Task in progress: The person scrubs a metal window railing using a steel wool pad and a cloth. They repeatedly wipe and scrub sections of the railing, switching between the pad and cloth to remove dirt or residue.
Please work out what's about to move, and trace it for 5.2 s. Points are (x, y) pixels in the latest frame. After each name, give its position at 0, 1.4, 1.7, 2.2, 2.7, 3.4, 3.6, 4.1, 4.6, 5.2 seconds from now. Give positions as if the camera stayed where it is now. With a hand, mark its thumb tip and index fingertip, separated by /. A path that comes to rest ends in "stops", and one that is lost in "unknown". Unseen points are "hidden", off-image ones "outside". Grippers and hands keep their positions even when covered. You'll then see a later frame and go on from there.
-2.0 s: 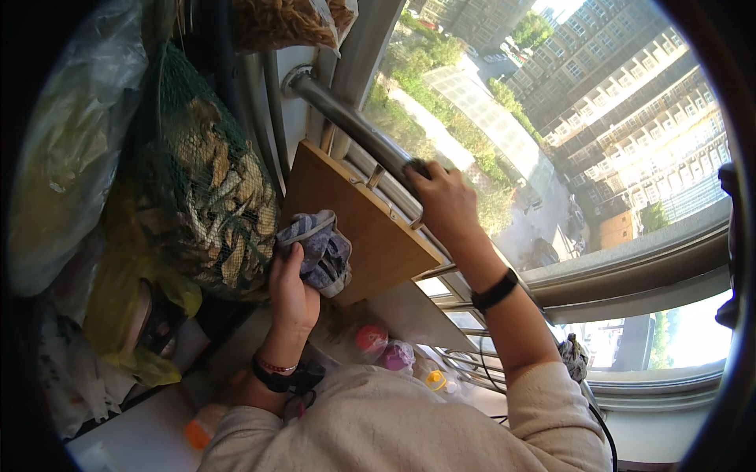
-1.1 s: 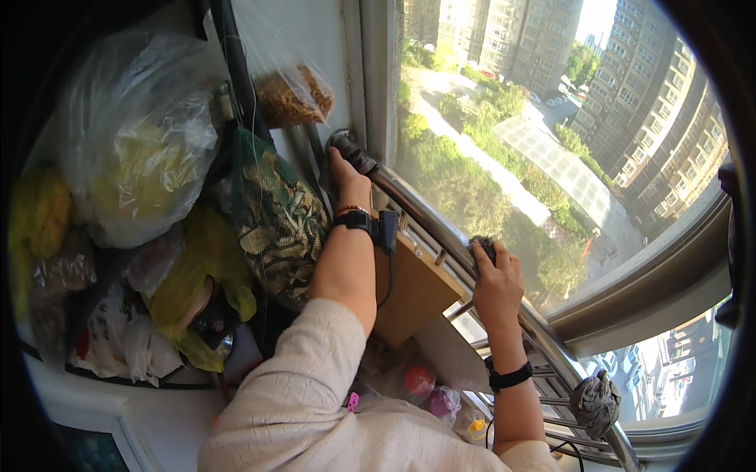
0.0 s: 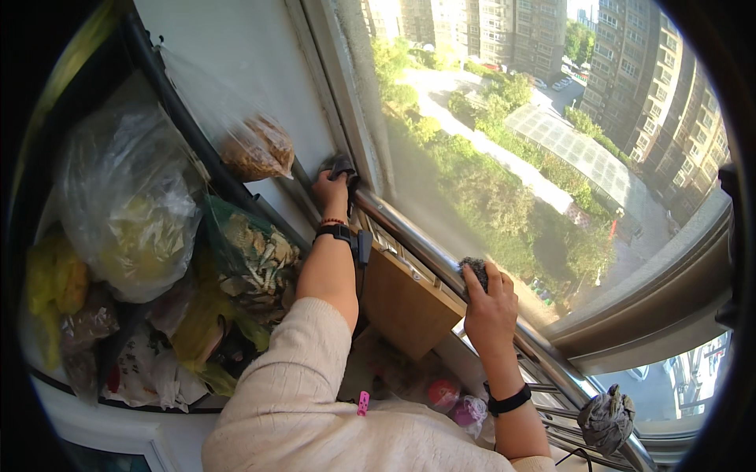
gray-purple striped cloth: (341, 170) (383, 204) (401, 219) (374, 198) (441, 248) (515, 310) (499, 332) (458, 297) (473, 294) (477, 351)
steel wool pad: (475, 271) (576, 332) (618, 370) (627, 391) (670, 374) (647, 318) (646, 355) (509, 309) (509, 282) (541, 312)
left hand: (341, 170)/(333, 172) (404, 205)/(387, 196) (452, 237)/(437, 223) (420, 208)/(401, 203) (483, 264)/(467, 252) (539, 334)/(539, 322) (497, 337)/(501, 327) (433, 289)/(452, 277) (458, 281)/(467, 275) (464, 342)/(474, 316)
right hand: (475, 295)/(468, 269) (562, 344)/(581, 323) (600, 379)/(629, 365) (613, 400)/(641, 386) (676, 386)/(685, 373) (631, 319)/(662, 316) (630, 361)/(661, 348) (504, 323)/(518, 296) (507, 288)/(523, 267) (563, 313)/(569, 281)

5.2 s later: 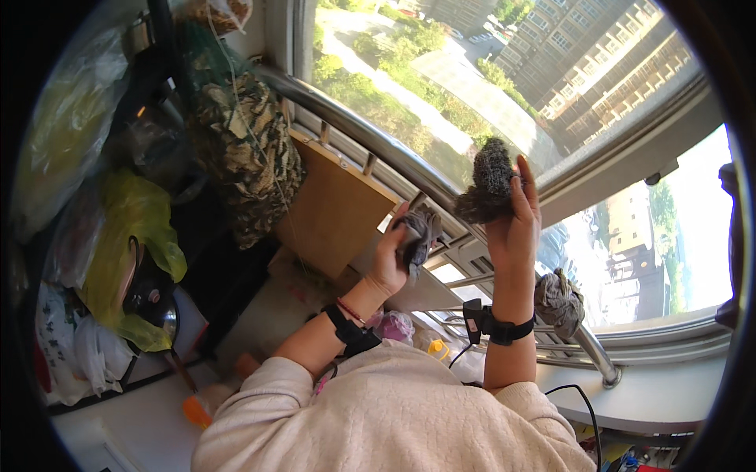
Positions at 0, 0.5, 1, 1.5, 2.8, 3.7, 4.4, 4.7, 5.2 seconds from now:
gray-purple striped cloth: (419, 235) (420, 237) (426, 254) (402, 219) (403, 206) (403, 207) (383, 189) (387, 186) (388, 185)
steel wool pad: (489, 182) (452, 227) (436, 219) (432, 243) (455, 186) (421, 162) (393, 142) (414, 155) (400, 143)
left hand: (406, 225)/(410, 200) (396, 215)/(440, 209) (403, 217)/(451, 212) (400, 226)/(433, 222) (383, 192)/(416, 182) (385, 194)/(415, 184) (368, 178)/(394, 163) stops
right hand: (513, 180)/(513, 155) (464, 234)/(474, 207) (420, 273)/(466, 219) (420, 253)/(446, 229) (456, 192)/(445, 179) (426, 178)/(419, 163) (405, 163)/(392, 148) (416, 171)/(407, 158) (411, 160)/(402, 146)

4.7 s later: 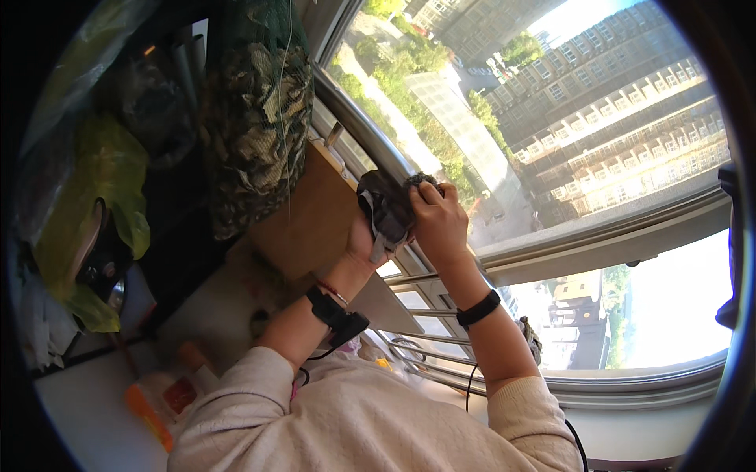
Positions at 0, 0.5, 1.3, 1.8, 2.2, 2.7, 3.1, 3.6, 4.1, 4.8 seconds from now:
gray-purple striped cloth: (385, 209) (385, 207) (375, 210) (378, 215) (368, 209) (395, 252) (400, 253) (404, 252) (416, 257) (436, 288)
steel wool pad: (422, 185) (412, 170) (401, 172) (397, 164) (397, 164) (467, 262) (453, 239) (453, 240) (479, 284) (486, 291)
left hand: (368, 190)/(401, 184) (365, 191)/(399, 188) (366, 193)/(398, 189) (364, 195)/(396, 193) (355, 190)/(384, 188) (379, 230)/(410, 232) (385, 234)/(414, 230) (386, 230)/(418, 227) (398, 237)/(431, 235) (420, 268)/(451, 269)
right hand: (419, 202)/(413, 186) (418, 190)/(412, 173) (395, 196)/(388, 181) (396, 184)/(386, 173) (394, 183)/(385, 175) (458, 281)/(456, 272) (439, 255)/(439, 248) (444, 261)/(440, 253) (467, 298)/(464, 287) (472, 303)/(469, 296)

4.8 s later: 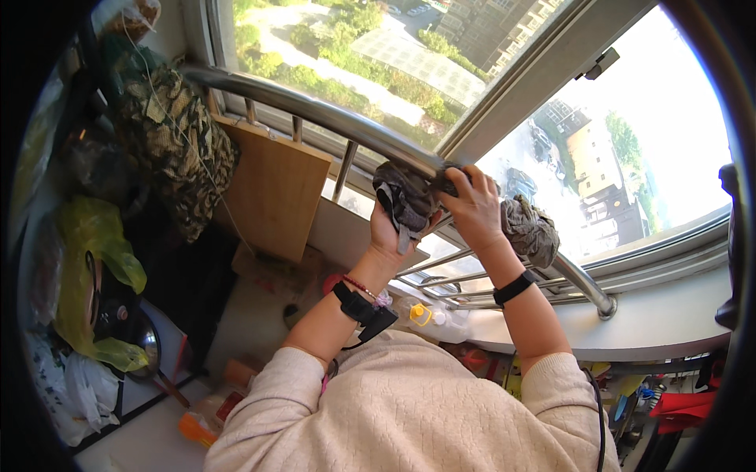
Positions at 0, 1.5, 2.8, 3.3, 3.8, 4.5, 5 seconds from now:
gray-purple striped cloth: (405, 199) (413, 198) (408, 197) (311, 115) (224, 80) (303, 110) (415, 161)
steel wool pad: (452, 179) (442, 163) (462, 174) (463, 175) (463, 177) (466, 165) (576, 194)
left hand: (378, 187)/(412, 175) (390, 184)/(420, 169) (386, 179)/(414, 170) (352, 135)/(324, 99) (241, 71)/(215, 65) (346, 113)/(325, 101) (435, 161)/(416, 144)
right hand: (444, 198)/(437, 191) (441, 179)/(435, 160) (462, 191)/(459, 173) (461, 188)/(463, 172) (461, 191)/(462, 173) (469, 176)/(468, 159) (577, 199)/(583, 184)

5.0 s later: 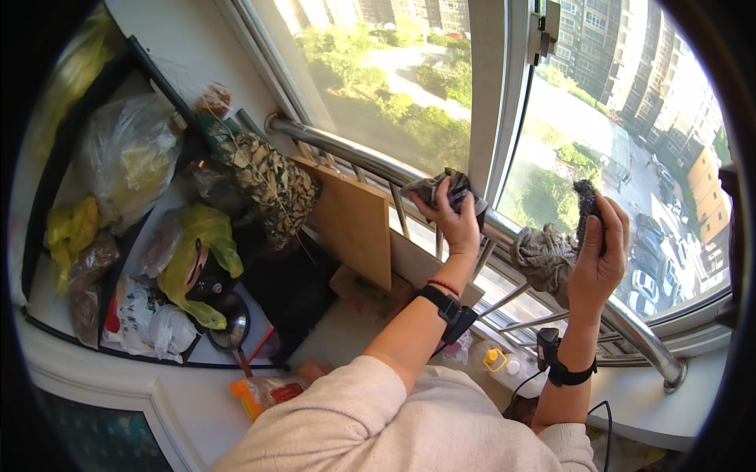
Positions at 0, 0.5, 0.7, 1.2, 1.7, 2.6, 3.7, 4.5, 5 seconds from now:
gray-purple striped cloth: (446, 195) (420, 200) (440, 198) (481, 230) (448, 238) (487, 276) (512, 291) (502, 268) (499, 268)
steel wool pad: (588, 210) (596, 240) (596, 221) (540, 210) (554, 217) (517, 226) (656, 305) (518, 224) (512, 215)
knotted gray-brown rag: (545, 257) (545, 257) (545, 257) (545, 257) (545, 257) (574, 277) (666, 360) (656, 358) (656, 358)
left hand: (466, 194)/(446, 179) (422, 192)/(404, 194) (457, 205)/(414, 193) (492, 233)/(465, 218) (436, 237)/(444, 228) (470, 252)/(496, 246) (494, 267)/(527, 267) (483, 250)/(506, 234) (484, 246)/(507, 231)
right hand: (593, 217)/(596, 195) (603, 243)/(608, 221) (605, 219)/(609, 200) (542, 210)/(537, 192) (554, 219)/(554, 202) (516, 245)/(510, 226) (654, 302)/(660, 291) (520, 232)/(512, 225) (520, 232)/(514, 226)

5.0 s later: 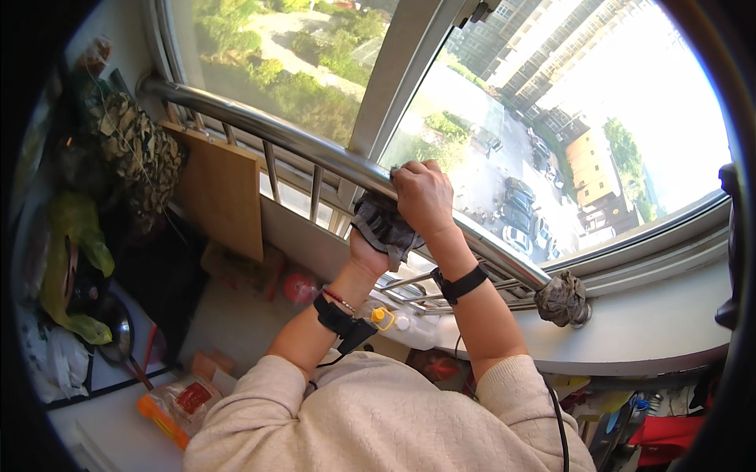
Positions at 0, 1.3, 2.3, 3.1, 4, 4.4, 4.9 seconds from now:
gray-purple striped cloth: (385, 227) (347, 211) stops
steel wool pad: (399, 172) (400, 180) (382, 170) (409, 182) (396, 178) (376, 166) (385, 172)
left hand: (367, 205)/(392, 189) (331, 188)/(354, 182) (332, 183)/(355, 173) (336, 180)/(357, 170) (334, 192)/(355, 181) (335, 192)/(358, 181) (336, 188)/(362, 179)
right hand: (408, 188)/(401, 183) (398, 192)/(386, 184) (388, 187)/(378, 184) (408, 185)/(404, 182) (400, 188)/(390, 178) (389, 180)/(385, 176) (393, 187)/(385, 180)

